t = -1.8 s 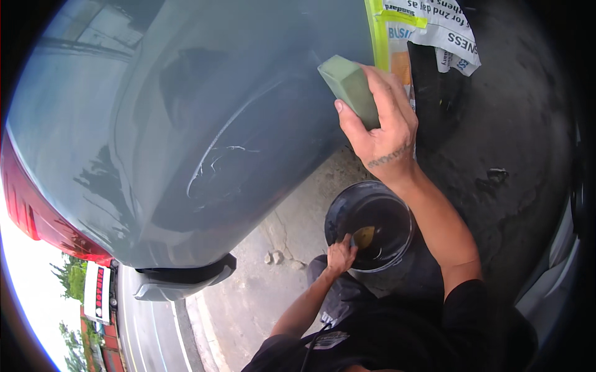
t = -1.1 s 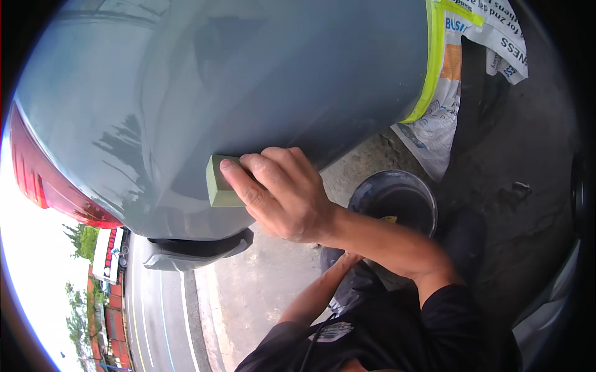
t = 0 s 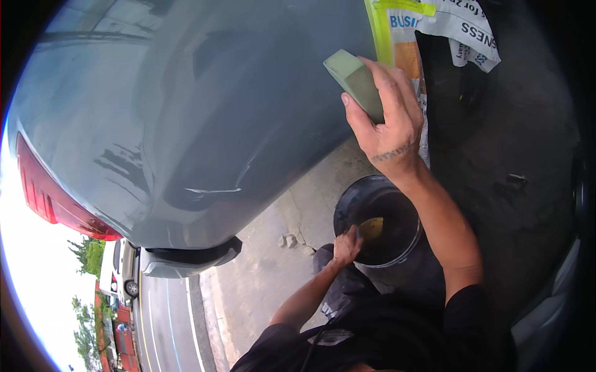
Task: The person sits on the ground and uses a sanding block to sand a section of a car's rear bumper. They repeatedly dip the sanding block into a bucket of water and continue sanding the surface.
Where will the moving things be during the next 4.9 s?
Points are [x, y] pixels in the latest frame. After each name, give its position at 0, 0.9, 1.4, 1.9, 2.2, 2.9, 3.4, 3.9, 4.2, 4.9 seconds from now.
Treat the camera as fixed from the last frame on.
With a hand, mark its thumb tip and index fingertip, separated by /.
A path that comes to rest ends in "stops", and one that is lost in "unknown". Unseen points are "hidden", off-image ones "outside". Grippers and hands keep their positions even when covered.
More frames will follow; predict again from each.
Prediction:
green sanding block: [356, 84] [342, 52] [166, 168] [323, 1] [153, 179] [207, 169] [341, 28] [312, 206] [374, 207] [365, 216]
yellow-backed sandpaper sheet: [371, 228] [374, 227] [375, 227] [376, 226] [376, 226] [375, 226] [374, 227] [362, 225] [354, 224] [353, 214]
left hand: [360, 239]/[356, 228] [364, 237]/[360, 227] [368, 238]/[365, 228] [366, 236]/[362, 226] [371, 242]/[369, 230] [368, 241]/[365, 229] [364, 238]/[359, 227] [360, 236]/[356, 227] [343, 232]/[342, 222] [344, 223]/[352, 219]
right hand: [354, 94]/[363, 60] [334, 67]/[342, 27] [199, 159]/[175, 142] [313, 21]/outside [187, 168]/[162, 156] [241, 156]/[220, 136] [330, 45]/[334, 8] [317, 210]/[310, 188] [371, 214]/[372, 197] [364, 229]/[368, 203]

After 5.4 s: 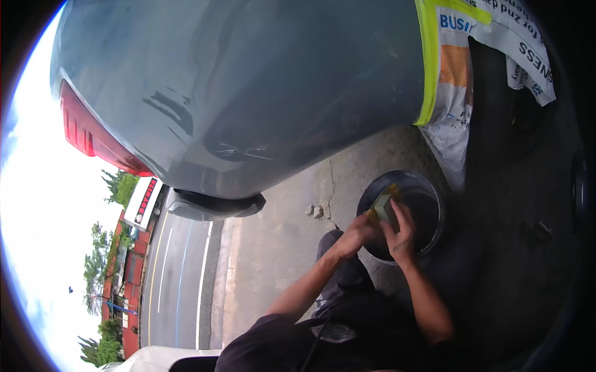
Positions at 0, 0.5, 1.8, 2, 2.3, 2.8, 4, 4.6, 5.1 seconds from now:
green sanding block: [384, 208] [393, 203] [388, 206] [391, 204] [387, 217] [390, 216] [348, 56] [283, 98] [287, 76]
yellow-backed sandpaper sheet: [380, 206] [391, 214] [386, 217] [389, 219] [387, 223] [389, 223] [344, 47] [276, 96] [281, 69]
left hand: [378, 225]/[384, 222] [387, 220]/[387, 201] [385, 223]/[384, 210] [387, 220]/[387, 206] [388, 218]/[382, 202] [389, 217]/[385, 202] [158, 194]/[144, 195] stops
right hand: [384, 222]/[393, 199] [393, 222]/[398, 200] [390, 229]/[394, 209] [394, 228]/[396, 208] [396, 220]/[399, 205] [388, 224]/[396, 207] [345, 84]/[338, 54] [306, 96]/[292, 76] [292, 103]/[275, 85]

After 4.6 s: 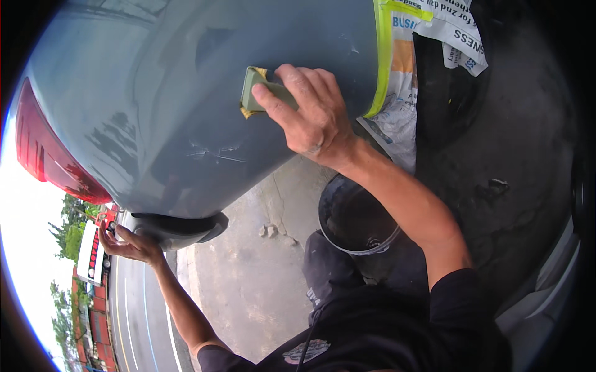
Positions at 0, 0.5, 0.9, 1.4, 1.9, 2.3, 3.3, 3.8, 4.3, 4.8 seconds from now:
green sanding block: [261, 91] [267, 69] [237, 111] [285, 57] [234, 102] [312, 47] [316, 73] [255, 103] [310, 44] [226, 88]
yellow-backed sandpaper sheet: [253, 89] [262, 62] [227, 109] [280, 49] [225, 100] [309, 40] [317, 67] [249, 99] [307, 36] [216, 87]
right hand: [281, 90]/[274, 67] [269, 95]/[257, 76] [247, 115]/[236, 98] [274, 83]/[267, 60] [251, 103]/[236, 87] [296, 79]/[291, 55] [293, 107]/[291, 83] [270, 113]/[261, 91] [297, 73]/[290, 46] [250, 92]/[224, 78]

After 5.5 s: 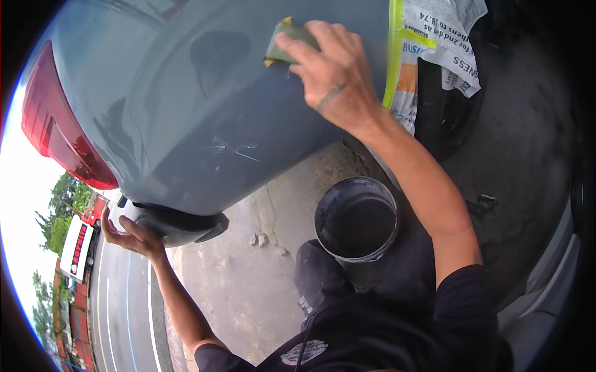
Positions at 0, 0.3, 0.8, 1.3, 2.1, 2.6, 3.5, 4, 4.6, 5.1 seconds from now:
green sanding block: [289, 44] [229, 93] [308, 37] [290, 63] [288, 48] [274, 52] [222, 82] [275, 31] [348, 175] [347, 136]
yellow-backed sandpaper sheet: [280, 41] [219, 92] [303, 32] [283, 56] [279, 45] [264, 52] [212, 80] [265, 28] [342, 166] [340, 127]
right hand: [305, 56]/[294, 36] [254, 96]/[233, 78] [301, 60]/[290, 36] [297, 77]/[297, 50] [289, 71]/[270, 52] [285, 65]/[264, 52] [292, 56]/[276, 32] [273, 55]/[257, 35] [356, 190]/[344, 167] [369, 234]/[368, 228]

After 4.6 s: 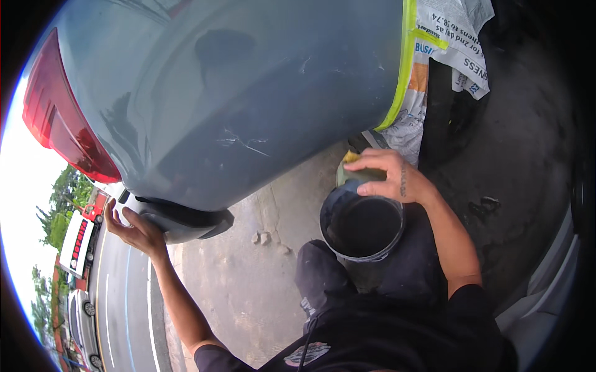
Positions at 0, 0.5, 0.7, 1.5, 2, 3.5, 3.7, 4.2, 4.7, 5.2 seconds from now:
green sanding block: [358, 173] [358, 133] [357, 114] [347, 24] [257, 62] [314, 19] [233, 75] [335, 24] [272, 48] [314, 25]
yellow-backed sandpaper sheet: [351, 164] [351, 124] [351, 105] [342, 17] [248, 55] [303, 16] [224, 71] [327, 19] [265, 44] [305, 21]
right hand: [365, 189]/[353, 165] [374, 234]/[373, 228] [381, 238]/[382, 235] [340, 56]/[341, 26] [275, 73]/[259, 53] [306, 44]/[286, 26] [264, 78]/[237, 67] [321, 47]/[306, 24] [295, 60]/[278, 42] [305, 52]/[291, 30]

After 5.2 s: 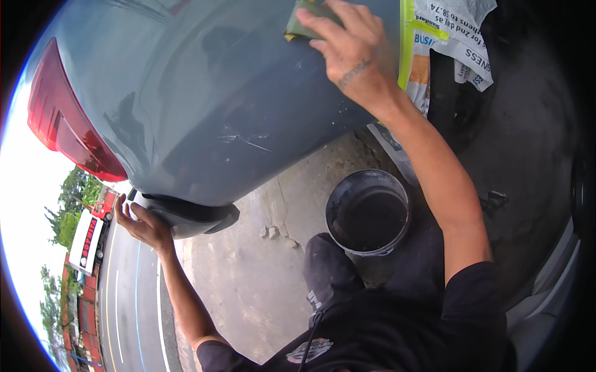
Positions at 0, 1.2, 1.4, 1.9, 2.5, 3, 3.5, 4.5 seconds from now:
green sanding block: [309, 20] [360, 29] [285, 80] [311, 66] [263, 115] [325, 54] [314, 69] [369, 151]
yellow-backed sandpaper sheet: [300, 18] [357, 21] [280, 73] [305, 62] [255, 108] [324, 47] [311, 61] [343, 201]
left hand: [132, 204]/[119, 195] [135, 205]/[121, 196] [135, 202]/[122, 193] [132, 204]/[117, 196] [131, 203]/[118, 195] [134, 207]/[120, 199] [137, 205]/[121, 198] [327, 196]/[323, 185]
right hand: [301, 48]/[286, 27] [346, 49]/[344, 24] [297, 89]/[288, 66] [304, 93]/[297, 71] [277, 120]/[267, 102] [317, 75]/[313, 53] [313, 93]/[316, 61] [370, 150]/[365, 137]

